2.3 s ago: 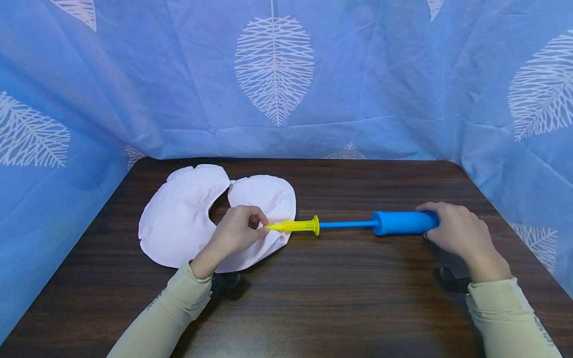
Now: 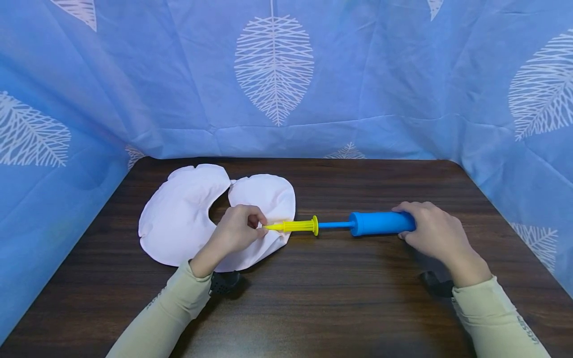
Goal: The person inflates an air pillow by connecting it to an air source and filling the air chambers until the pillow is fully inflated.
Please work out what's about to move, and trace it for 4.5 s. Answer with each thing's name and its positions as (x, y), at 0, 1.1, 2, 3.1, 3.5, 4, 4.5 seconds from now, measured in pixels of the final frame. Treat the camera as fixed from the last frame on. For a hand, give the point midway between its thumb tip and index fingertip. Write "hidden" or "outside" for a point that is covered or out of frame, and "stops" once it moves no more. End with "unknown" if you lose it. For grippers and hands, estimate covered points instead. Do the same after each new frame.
blue and yellow hand pump: (361, 224) (335, 228) (354, 226) (375, 224) (359, 224) (333, 228) (334, 228)
right hand: (402, 222) (373, 227) (394, 223) (418, 220) (399, 220) (370, 227) (373, 227)

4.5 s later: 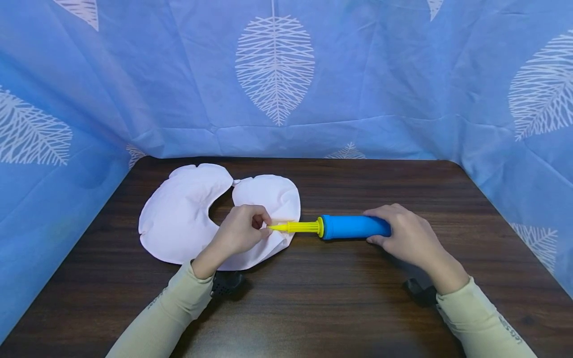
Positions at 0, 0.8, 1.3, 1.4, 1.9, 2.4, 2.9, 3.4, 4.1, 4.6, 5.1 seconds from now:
blue and yellow hand pump: (334, 228) (368, 222) (353, 224) (345, 225) (331, 227) (344, 226) (369, 223) (371, 224) (342, 226) (334, 227) (334, 227)
right hand: (373, 226) (408, 219) (393, 221) (383, 223) (370, 227) (385, 224) (411, 220) (414, 220) (380, 224) (370, 226) (371, 226)

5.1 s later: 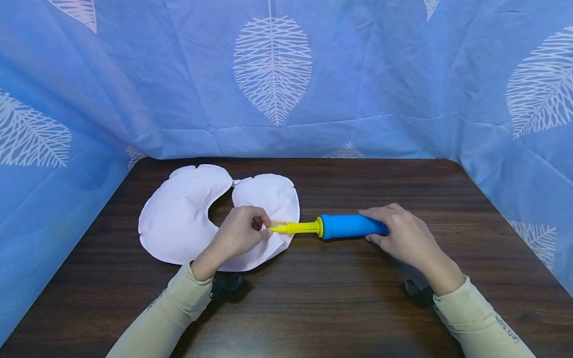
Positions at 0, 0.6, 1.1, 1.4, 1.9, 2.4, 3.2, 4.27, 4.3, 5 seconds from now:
blue and yellow hand pump: (333, 227) (357, 222) (363, 222) (343, 225) (332, 227) (350, 224) (374, 222) (335, 227) (335, 227) (372, 221)
right hand: (370, 225) (397, 219) (402, 219) (381, 222) (369, 226) (390, 223) (415, 219) (373, 226) (374, 226) (413, 217)

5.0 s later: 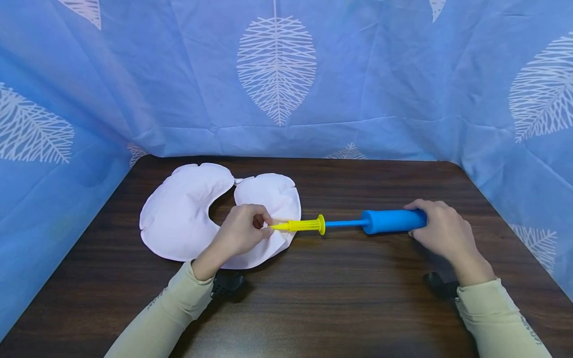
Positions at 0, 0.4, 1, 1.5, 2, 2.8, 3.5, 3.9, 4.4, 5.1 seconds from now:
blue and yellow hand pump: (373, 222) (378, 222) (348, 226) (336, 227) (368, 223) (344, 224) (342, 223) (368, 221) (385, 221) (336, 227)
right hand: (415, 219) (422, 218) (388, 224) (375, 227) (409, 221) (384, 222) (382, 223) (410, 218) (429, 217) (375, 226)

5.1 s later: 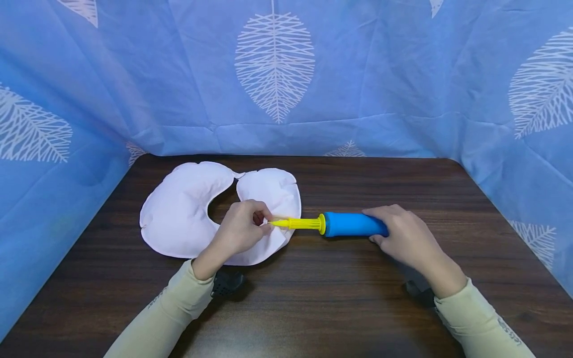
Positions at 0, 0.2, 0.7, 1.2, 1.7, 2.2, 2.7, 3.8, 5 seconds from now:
blue and yellow hand pump: (336, 225) (333, 224) (341, 223) (374, 219) (384, 219) (348, 222) (338, 223) (377, 219) (356, 220)
right hand: (375, 223) (368, 225) (380, 223) (414, 217) (425, 216) (386, 221) (377, 223) (419, 216) (398, 218)

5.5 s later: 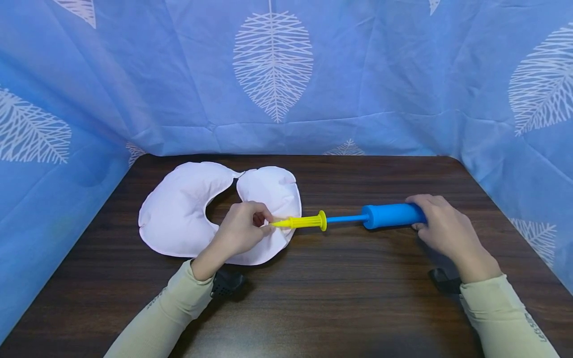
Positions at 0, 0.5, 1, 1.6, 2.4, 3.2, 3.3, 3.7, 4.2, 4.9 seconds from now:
blue and yellow hand pump: (373, 217) (345, 221) (340, 223) (374, 218) (340, 223) (365, 220) (371, 219) (368, 222) (339, 225) (359, 221)
right hand: (416, 212) (387, 219) (379, 222) (416, 214) (377, 222) (407, 216) (413, 215) (412, 217) (376, 224) (401, 219)

